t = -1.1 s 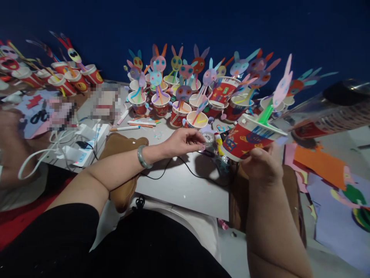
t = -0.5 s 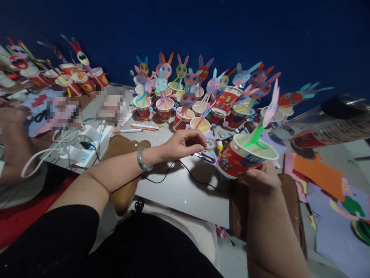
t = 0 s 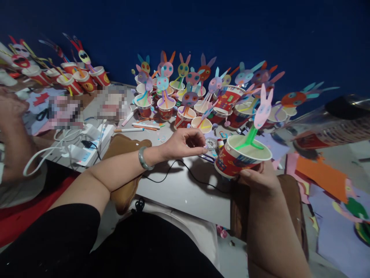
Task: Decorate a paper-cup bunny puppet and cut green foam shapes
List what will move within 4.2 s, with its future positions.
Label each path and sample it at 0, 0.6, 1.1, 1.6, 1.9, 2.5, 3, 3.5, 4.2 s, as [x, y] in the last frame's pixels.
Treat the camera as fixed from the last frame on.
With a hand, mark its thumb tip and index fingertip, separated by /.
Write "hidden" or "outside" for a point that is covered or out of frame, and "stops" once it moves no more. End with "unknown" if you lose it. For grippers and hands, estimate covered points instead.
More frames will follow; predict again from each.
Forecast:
red paper cup with pink bunny on green stem: [240, 158] [236, 152] [233, 149] [227, 147] [226, 147] [211, 151] [205, 162] [205, 165] [204, 166]
small pink paper cutout: hidden hidden [205, 142] [205, 141] [203, 133] [206, 138] [205, 145] [206, 146] [205, 149]
left hand: [210, 153]/[202, 147] [206, 144]/[206, 137] [211, 145]/[203, 140] [209, 143]/[204, 136] [206, 134]/[200, 129] [209, 140]/[203, 134] [210, 148]/[204, 142] [209, 149]/[203, 143] [208, 151]/[202, 144]
right hand: [238, 169]/[232, 146] [230, 163]/[227, 144] [226, 160]/[236, 136] [214, 160]/[242, 131] [212, 160]/[241, 135] [205, 164]/[216, 142] [207, 159]/[203, 149] [205, 161]/[203, 158] [204, 159]/[201, 155]

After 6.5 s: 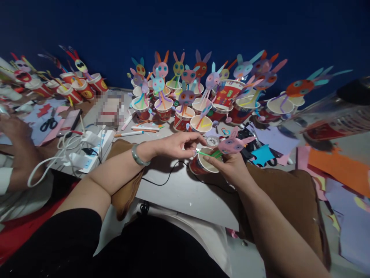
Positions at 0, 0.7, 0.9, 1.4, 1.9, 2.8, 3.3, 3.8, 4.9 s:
red paper cup with pink bunny on green stem: [206, 161] [204, 162] [205, 162] [205, 162] [205, 163] [206, 162] [214, 161] stops
left hand: [194, 155]/[205, 148] [193, 155]/[207, 149] [193, 154]/[206, 148] [196, 153]/[195, 150] [195, 154]/[194, 154] [198, 145]/[195, 151] [189, 153]/[192, 151] stops
right hand: [203, 156]/[204, 152] [202, 158]/[203, 154] [203, 158]/[202, 154] [204, 156]/[203, 153] [202, 157]/[201, 153] [205, 154]/[204, 152] [214, 153]/[212, 151] [212, 156]/[210, 154] [211, 156]/[209, 154]

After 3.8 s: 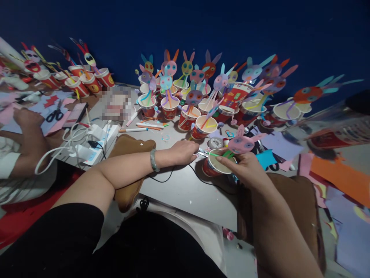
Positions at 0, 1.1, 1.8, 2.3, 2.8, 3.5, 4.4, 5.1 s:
left hand: [196, 156]/[195, 153] [195, 153]/[196, 152] [196, 156]/[196, 155] [199, 153]/[201, 151] [200, 155]/[203, 150] [200, 157]/[208, 153] [200, 154]/[207, 153] [202, 155]/[203, 154]

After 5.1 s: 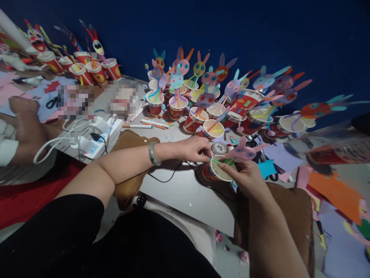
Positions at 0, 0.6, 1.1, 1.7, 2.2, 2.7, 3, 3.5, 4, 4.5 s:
red paper cup with pink bunny on green stem: [219, 170] [217, 172] [217, 173] [220, 172] [219, 172] [220, 171] [219, 169] [220, 167] [221, 167] [228, 167]
small pink paper cutout: hidden hidden [211, 160] [213, 160] hidden hidden hidden hidden hidden [214, 147]
left hand: [207, 159]/[208, 158] [203, 162]/[203, 164] [210, 163]/[205, 163] [214, 163]/[207, 161] [209, 161]/[203, 160] [210, 161]/[208, 159] [209, 158]/[208, 158] [207, 155]/[207, 156] [209, 151]/[208, 151] [218, 145]/[212, 147]
right hand: [218, 163]/[216, 158] [215, 166]/[212, 160] [217, 166]/[214, 163] [220, 165]/[217, 162] [217, 165]/[215, 161] [219, 163]/[217, 159] [217, 162]/[217, 158] [216, 163]/[218, 155] [217, 164]/[219, 149] [258, 162]/[276, 136]

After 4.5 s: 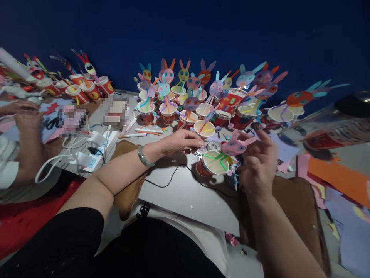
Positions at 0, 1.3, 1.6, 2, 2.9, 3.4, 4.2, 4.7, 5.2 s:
black hot glue gun: hidden hidden hidden hidden [251, 150] [251, 150] [250, 151] [287, 140] [294, 178]
small pink paper cutout: [204, 147] [216, 160] [216, 164] [213, 167] [214, 173] [211, 165] [209, 160] [206, 157] [210, 160]
left hand: [207, 144]/[202, 147] [220, 155]/[213, 160] [217, 166]/[212, 163] [216, 166]/[214, 161] [215, 173]/[214, 169] [212, 164]/[211, 164] [209, 163]/[211, 161] [207, 157]/[206, 156] [206, 161]/[207, 158]
right hand: [245, 156]/[259, 129] [219, 164]/[220, 166] [217, 166]/[218, 168] [216, 168]/[216, 169] [218, 170]/[216, 173] [242, 162]/[246, 158] [238, 155]/[242, 152] [271, 151]/[281, 141] [273, 182]/[265, 179]

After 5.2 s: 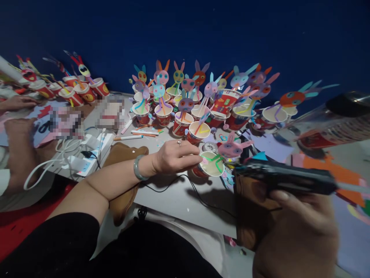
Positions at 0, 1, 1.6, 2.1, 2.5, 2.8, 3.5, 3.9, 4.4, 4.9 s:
black hot glue gun: [286, 180] [245, 170] [246, 171] [245, 170] [307, 155] [265, 148] [253, 149] [244, 149] stops
small pink paper cutout: [204, 162] [205, 165] [206, 165] [205, 164] [202, 160] [196, 155] [195, 155] [197, 155] [197, 156] [199, 160]
left hand: [201, 163]/[201, 160] [200, 166]/[201, 164] [200, 166]/[199, 163] [200, 166]/[200, 164] [200, 162]/[198, 158] [195, 149]/[194, 150] [189, 154]/[191, 155] [189, 157]/[191, 156] [191, 160]/[192, 159] [193, 164]/[193, 164]
right hand: [267, 184]/[260, 181] [239, 183]/[242, 189] [239, 183]/[244, 192] [239, 182]/[242, 189] [276, 162]/[274, 162] [258, 154]/[277, 140] [240, 158]/[239, 150] [210, 178]/[216, 151] [212, 165]/[216, 149] [210, 162]/[207, 156]

